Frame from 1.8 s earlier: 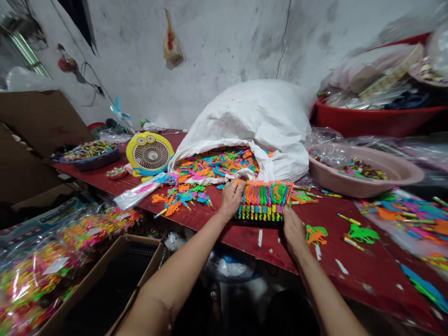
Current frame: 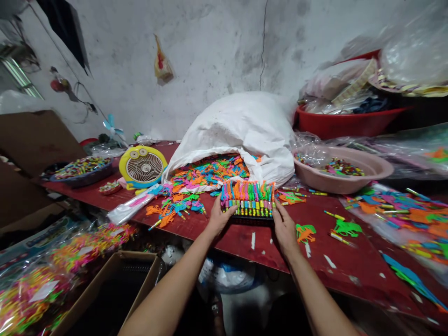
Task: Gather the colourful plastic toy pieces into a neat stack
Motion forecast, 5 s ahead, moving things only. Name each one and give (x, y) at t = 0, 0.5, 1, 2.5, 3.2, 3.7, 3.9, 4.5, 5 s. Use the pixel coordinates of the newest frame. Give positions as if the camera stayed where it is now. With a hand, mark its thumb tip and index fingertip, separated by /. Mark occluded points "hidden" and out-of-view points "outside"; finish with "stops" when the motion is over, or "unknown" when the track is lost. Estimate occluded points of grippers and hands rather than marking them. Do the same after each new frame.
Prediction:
black rack of colourful plastic toy pieces: (248, 201) (249, 202) (248, 195) (279, 213) (274, 212) stops
left hand: (237, 206)/(227, 191) (237, 215)/(227, 201) (232, 204)/(221, 187) (271, 244)/(261, 213) (252, 224)/(253, 229) (251, 224)/(254, 224) (253, 226)/(255, 228) (265, 227)/(261, 231) (263, 231)/(261, 233)
right hand: (274, 209)/(274, 199) (273, 209)/(279, 198) (271, 210)/(272, 201) (302, 227)/(292, 212) (297, 225)/(289, 214) stops

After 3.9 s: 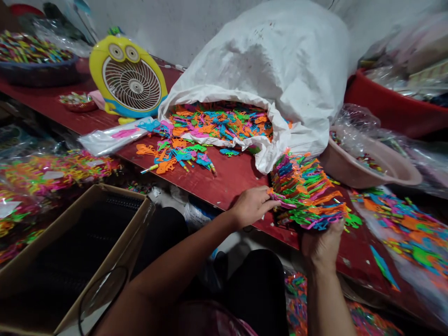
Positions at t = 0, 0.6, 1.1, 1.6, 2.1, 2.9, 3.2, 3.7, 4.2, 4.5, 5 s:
black rack of colourful plastic toy pieces: (307, 191) (307, 192) (307, 192) (306, 192) (308, 190) (304, 189) (304, 188) (304, 186) (310, 188) (317, 190) (318, 199)
left hand: (281, 203)/(280, 204) (293, 207)/(283, 208) (288, 209)/(283, 211) (288, 206)/(283, 206) (293, 211)/(287, 210) (284, 214)/(289, 212) (290, 217)/(291, 215) (279, 203)/(285, 198) (280, 192)/(281, 182) (279, 183)/(278, 161) (283, 192)/(279, 176)
right hand: (338, 213)/(331, 197) (340, 214)/(327, 196) (338, 215)/(329, 199) (340, 216)/(325, 197) (303, 229)/(348, 222) (318, 210)/(319, 205) (318, 213)/(317, 206) (317, 214)/(321, 206) (329, 216)/(332, 205) (325, 215)/(379, 208) (340, 228)/(361, 237)

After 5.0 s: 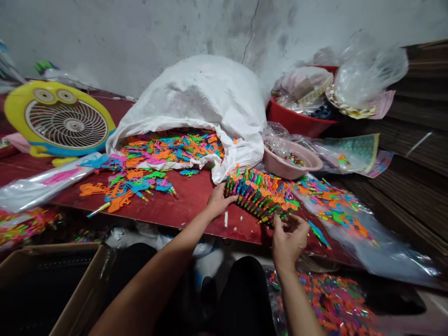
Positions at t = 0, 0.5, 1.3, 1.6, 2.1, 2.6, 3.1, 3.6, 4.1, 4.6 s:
black rack of colourful plastic toy pieces: (260, 196) (236, 196) (232, 195) (231, 195) (229, 201) (224, 197) stops
left hand: (237, 197)/(232, 185) (215, 204)/(202, 192) (207, 199)/(197, 190) (207, 202)/(196, 193) (182, 211)/(174, 202) (256, 209)/(264, 200) (259, 208)/(259, 202) (251, 206)/(255, 199) (254, 207)/(253, 202) (255, 205)/(251, 200)
right hand: (276, 214)/(290, 217) (256, 213)/(258, 213) (264, 210)/(265, 209) (258, 210)/(258, 211) (257, 217)/(256, 224) (252, 215)/(252, 217) (250, 218)/(248, 213) (244, 213)/(246, 210) (241, 213)/(241, 209) (242, 215)/(242, 213)

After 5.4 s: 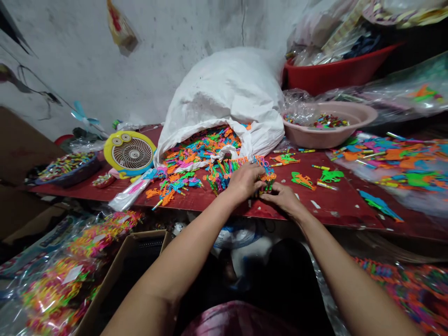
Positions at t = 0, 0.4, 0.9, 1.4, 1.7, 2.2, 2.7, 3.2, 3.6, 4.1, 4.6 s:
left hand: (264, 183)/(263, 179) (266, 184)/(268, 177) (275, 187)/(274, 170) (265, 180)/(264, 176) (250, 178)/(256, 165) (252, 182)/(254, 175) (254, 184)/(254, 177) (252, 183)/(252, 179) (251, 183)/(253, 176) (253, 179)/(255, 178) (250, 179)/(253, 176)
right hand: (261, 196)/(260, 191) (262, 197)/(263, 194) (263, 197)/(264, 193) (260, 198)/(262, 192) (257, 195)/(261, 193) (257, 194)/(260, 192) (256, 194)/(260, 193) (262, 182)/(265, 174) (258, 188)/(258, 179) (263, 195)/(261, 194) (261, 193)/(262, 192)

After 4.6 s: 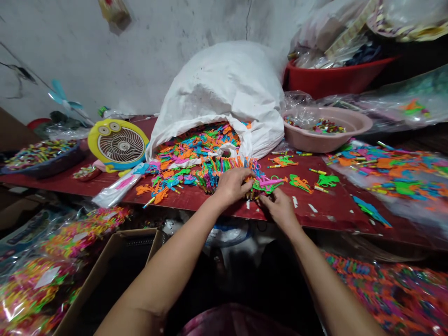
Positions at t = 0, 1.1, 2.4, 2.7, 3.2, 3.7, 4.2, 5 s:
green and pink plastic toy pieces: (266, 186) (261, 181) (266, 193) (268, 194) (282, 194) (274, 186) (260, 188) hidden
left hand: (252, 181)/(255, 178) (253, 180)/(259, 167) (271, 185)/(273, 183) (276, 183)/(283, 180) (265, 214)/(268, 210) (243, 213)/(246, 209) (235, 199)/(242, 192) (262, 181)/(263, 180)
right hand: (261, 195)/(262, 194) (259, 194)/(256, 192) (263, 204)/(263, 208) (264, 204)/(264, 207) (275, 209)/(270, 204) (263, 195)/(262, 196) (256, 195)/(257, 196) (255, 196)/(254, 197)

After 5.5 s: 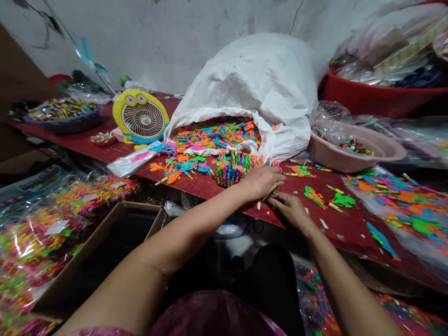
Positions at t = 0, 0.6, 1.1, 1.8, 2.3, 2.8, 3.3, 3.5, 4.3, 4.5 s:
black rack of colourful plastic toy pieces: (245, 172) (242, 171) (243, 171) (253, 178) (248, 178) (249, 176) (243, 177) (240, 169) (241, 163) (241, 164)
left hand: (282, 183)/(281, 183) (282, 180)/(285, 182) (281, 183)/(280, 188) (239, 181)/(247, 174) (218, 190)/(218, 177) (240, 201)/(221, 178) (247, 206)/(231, 183) (238, 202)/(236, 187) (230, 191)/(230, 190) (232, 191)/(228, 192)
right hand: (269, 199)/(271, 205) (269, 199)/(271, 205) (267, 200)/(269, 203) (272, 207)/(270, 198) (270, 207)/(267, 199) (267, 208)/(265, 201) (258, 218)/(248, 209) (270, 214)/(263, 207) stops

